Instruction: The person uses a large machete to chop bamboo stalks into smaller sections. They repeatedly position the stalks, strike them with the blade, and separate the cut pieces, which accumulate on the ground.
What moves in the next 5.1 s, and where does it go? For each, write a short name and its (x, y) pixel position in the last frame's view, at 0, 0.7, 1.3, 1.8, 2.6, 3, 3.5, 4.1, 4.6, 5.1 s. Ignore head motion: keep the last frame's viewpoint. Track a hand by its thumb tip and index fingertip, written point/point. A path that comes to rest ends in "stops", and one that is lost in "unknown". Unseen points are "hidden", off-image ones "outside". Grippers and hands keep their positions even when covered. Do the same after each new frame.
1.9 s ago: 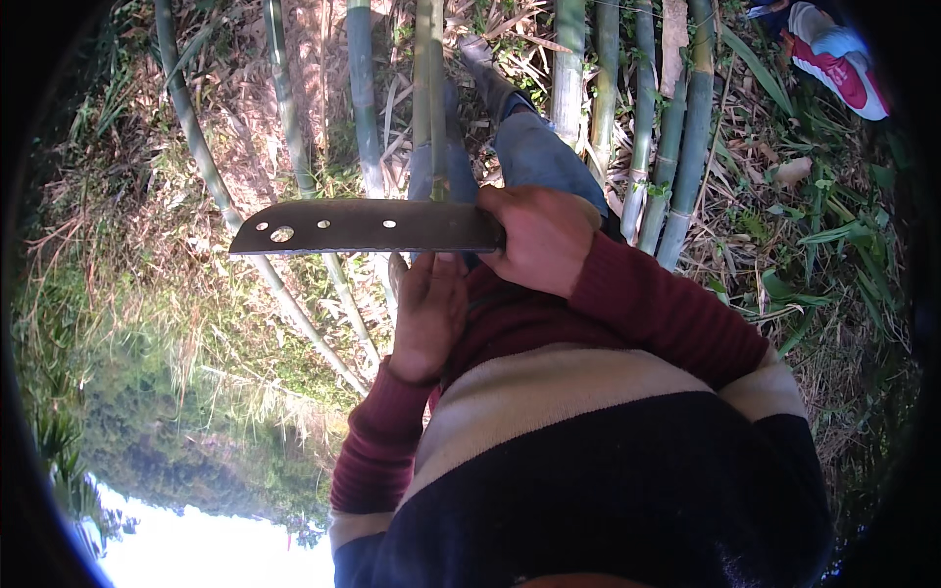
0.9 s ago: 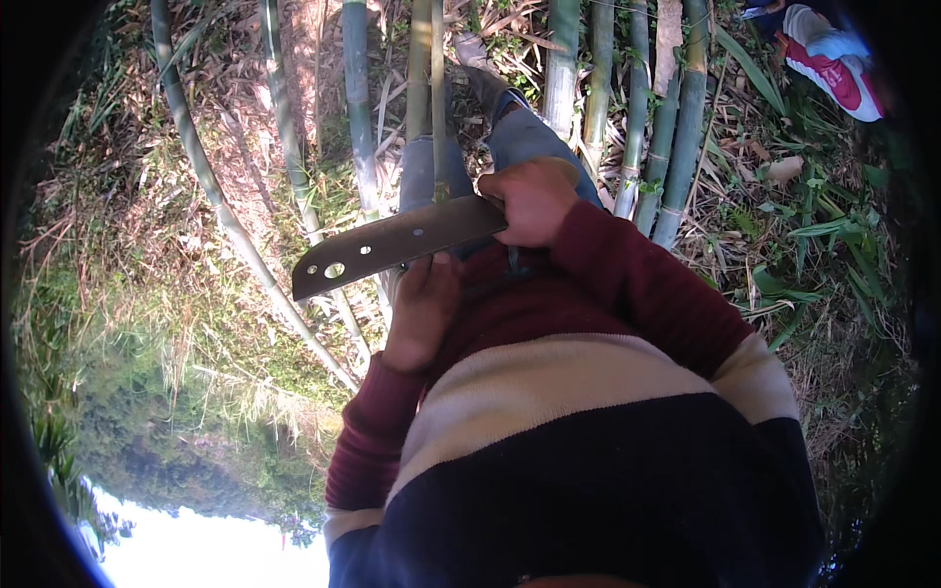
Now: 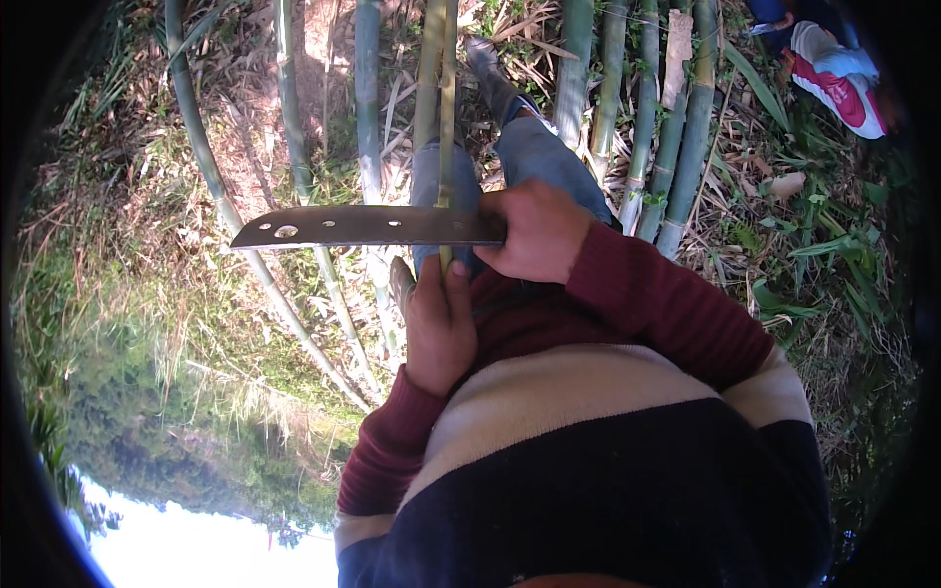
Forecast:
machete with holes in the blade: (394, 225) (412, 227) outside hidden hidden hidden hidden hidden hidden hidden
thin yellow-green bamboo stick: (447, 162) (440, 175) (292, 160) hidden outside (376, 521) (308, 557) outside (315, 495) hidden
left hand: (456, 266)/(458, 258) (452, 279)/(459, 282) (332, 207)/(346, 204) unknown
right hand: (483, 242)/(491, 224) (504, 230)/(500, 213) (627, 96)/(615, 108) (772, 83)/(752, 75) unknown

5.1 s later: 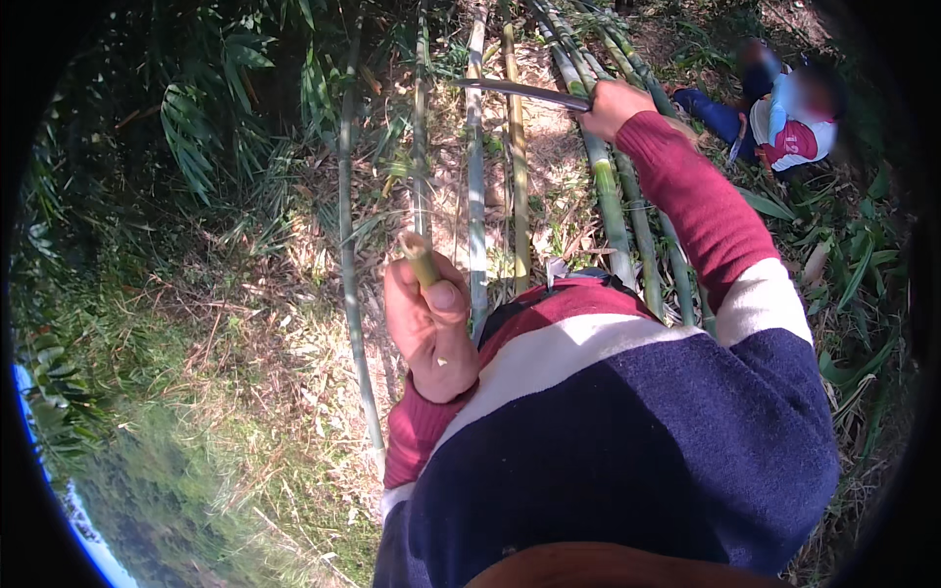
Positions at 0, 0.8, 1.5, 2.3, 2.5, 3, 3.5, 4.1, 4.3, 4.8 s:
machete with holes in the blade: (541, 94) (445, 267) (426, 266) (563, 82) (571, 101) (431, 313) (418, 306) (410, 296) (430, 261) (507, 140)
thin yellow-green bamboo stick: (423, 268) (456, 214) (473, 188) (445, 277) (449, 300) (443, 231) (495, 361) (490, 363) (490, 352) (428, 250)
left hand: (442, 284)/(443, 271) (474, 268)/(466, 240) (488, 274)/(478, 232) (454, 295)/(462, 297) (421, 258)/(455, 279) (435, 301)/(432, 266) (484, 295)/(460, 251) (484, 286)/(463, 247) (497, 289)/(484, 281) (418, 254)/(449, 289)
right hand: (582, 145)/(602, 143) (535, 233)/(549, 188) (511, 233)/(539, 185) (592, 118)/(612, 122) (618, 144)/(631, 144) (516, 267)/(536, 217) (516, 275)/(525, 218) (498, 263)/(508, 214) (508, 217)/(516, 194) (567, 195)/(576, 187)

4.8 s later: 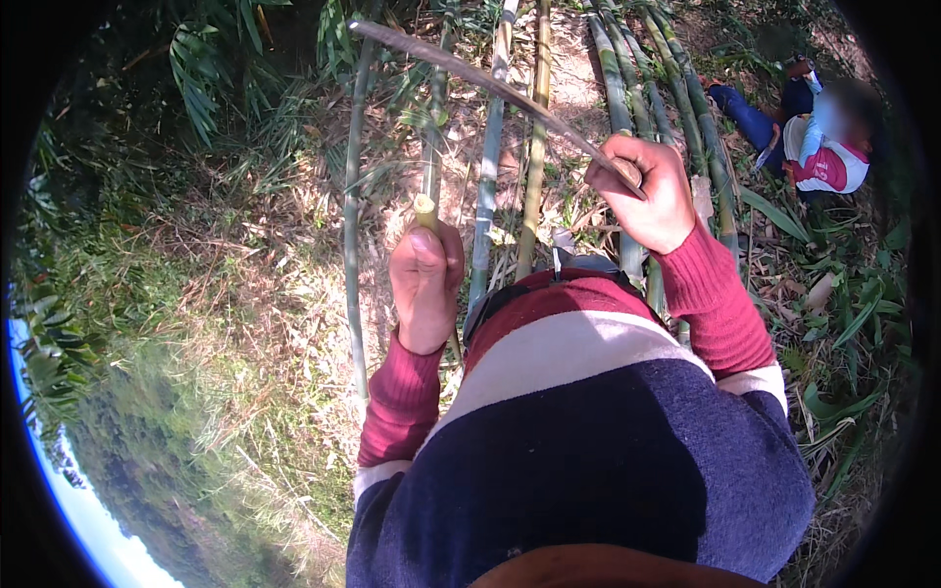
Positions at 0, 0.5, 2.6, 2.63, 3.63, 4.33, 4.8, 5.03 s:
machete with holes in the blade: (532, 110) (402, 319) (540, 125) (525, 137) (610, 85) (453, 307) (592, 134) (513, 184)
thin yellow-green bamboo stick: (428, 223) hidden (439, 218) (442, 213) (433, 257) (456, 260) (472, 263) (478, 260)
left hand: (416, 229)/(446, 266) (460, 248)/(465, 244) (440, 224)/(465, 207) (443, 227)/(468, 211) (464, 265)/(466, 251) (517, 277)/(495, 233) (467, 272)/(491, 281) (478, 273)/(497, 267)
right hand: (590, 181)/(601, 173) (512, 286)/(517, 217) (602, 152)/(621, 141) (592, 166)/(612, 152) (645, 114)/(665, 113) (560, 282)/(565, 228) (654, 153)/(666, 142) (607, 215)/(619, 196)

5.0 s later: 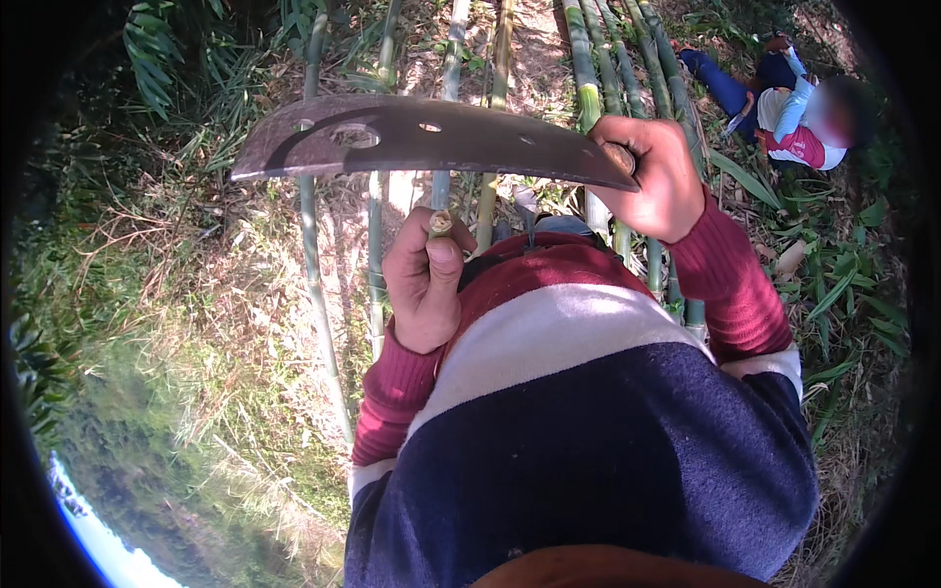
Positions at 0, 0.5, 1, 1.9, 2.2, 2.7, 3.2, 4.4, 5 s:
machete with holes in the blade: (478, 141) (414, 326) (397, 314) (382, 243) (401, 329) (421, 301) (379, 288) (474, 66) (361, 331)
thin yellow-green bamboo stick: (440, 229) (453, 220) (448, 210) (433, 218) (428, 221) (444, 215) hidden (366, 229) (387, 214)
left hand: (440, 245)/(461, 236) (445, 216)/(459, 210) (457, 237)/(465, 229) (391, 229)/(408, 218) (423, 217)/(431, 210) (440, 233)/(435, 226) (388, 234)/(421, 217) (359, 248)/(397, 216) (381, 184)/(397, 191)
right hand: (586, 177)/(599, 156) (513, 277)/(537, 223) (511, 266)/(524, 215) (538, 209)/(555, 178) (505, 274)/(525, 222) (525, 242)/(527, 198) (508, 244)/(525, 200) (565, 140)/(575, 126) (467, 273)/(493, 209)

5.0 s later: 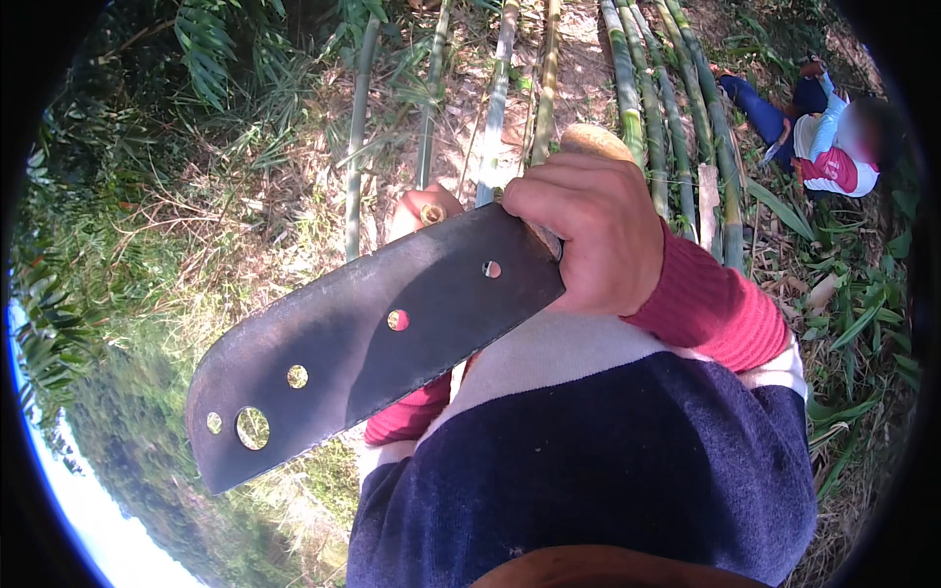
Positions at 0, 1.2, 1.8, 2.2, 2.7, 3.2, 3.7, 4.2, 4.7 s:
machete with holes in the blade: (398, 316) (420, 279) (418, 134) (429, 274) (431, 274) (564, 94) (416, 281) (421, 267) (572, 68)
thin yellow-green bamboo stick: (431, 216) (418, 169) (453, 172) (474, 174) (480, 175) (436, 191) (470, 182) (478, 177) (443, 186)
left hand: (428, 188)/(441, 197) (444, 182)/(452, 154) (459, 184)/(474, 190) (456, 204)/(470, 185) (443, 202)/(452, 177) (446, 205)/(469, 196) (435, 210)/(434, 174) (440, 231)/(456, 183) (453, 207)/(466, 190)
right hand: (500, 272)/(526, 216) (531, 237)/(550, 184) (562, 190)/(581, 157) (561, 246)/(562, 192) (554, 236)/(550, 185) (617, 147)/(630, 140) (535, 243)/(559, 206) (531, 249)/(559, 195) (618, 130)/(633, 125)

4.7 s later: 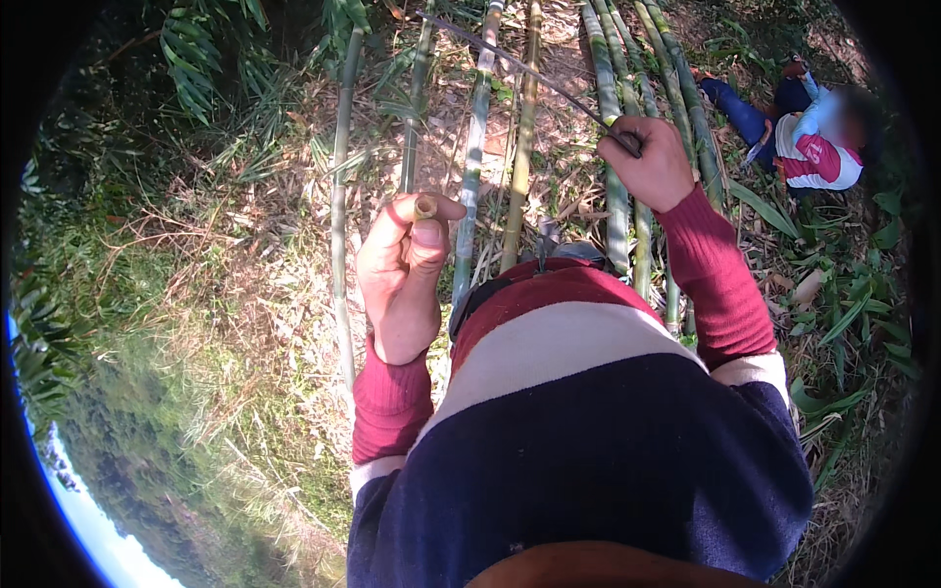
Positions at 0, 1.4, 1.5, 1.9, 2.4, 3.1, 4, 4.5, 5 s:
machete with holes in the blade: (551, 85) (445, 178) (406, 278) (412, 309) (498, 127) (437, 290) (423, 300) (543, 118) (437, 302)
thin yellow-green bamboo stick: (425, 210) hidden hidden (456, 211) (428, 215) (462, 208) (467, 208) (428, 225) (467, 211)
left hand: (435, 230)/(448, 212) (432, 217)/(449, 203) (420, 227)/(434, 211) (456, 231)/(459, 210) (440, 205)/(452, 183) (467, 218)/(473, 204) (492, 201)/(491, 189) (448, 221)/(455, 210) (480, 210)/(484, 191)
right hand: (597, 146)/(612, 140) (566, 207)/(575, 182) (539, 235)/(552, 203) (521, 253)/(534, 213) (575, 195)/(584, 179) (541, 242)/(565, 210) (522, 266)/(543, 220) (592, 166)/(606, 158) (532, 268)/(559, 214)

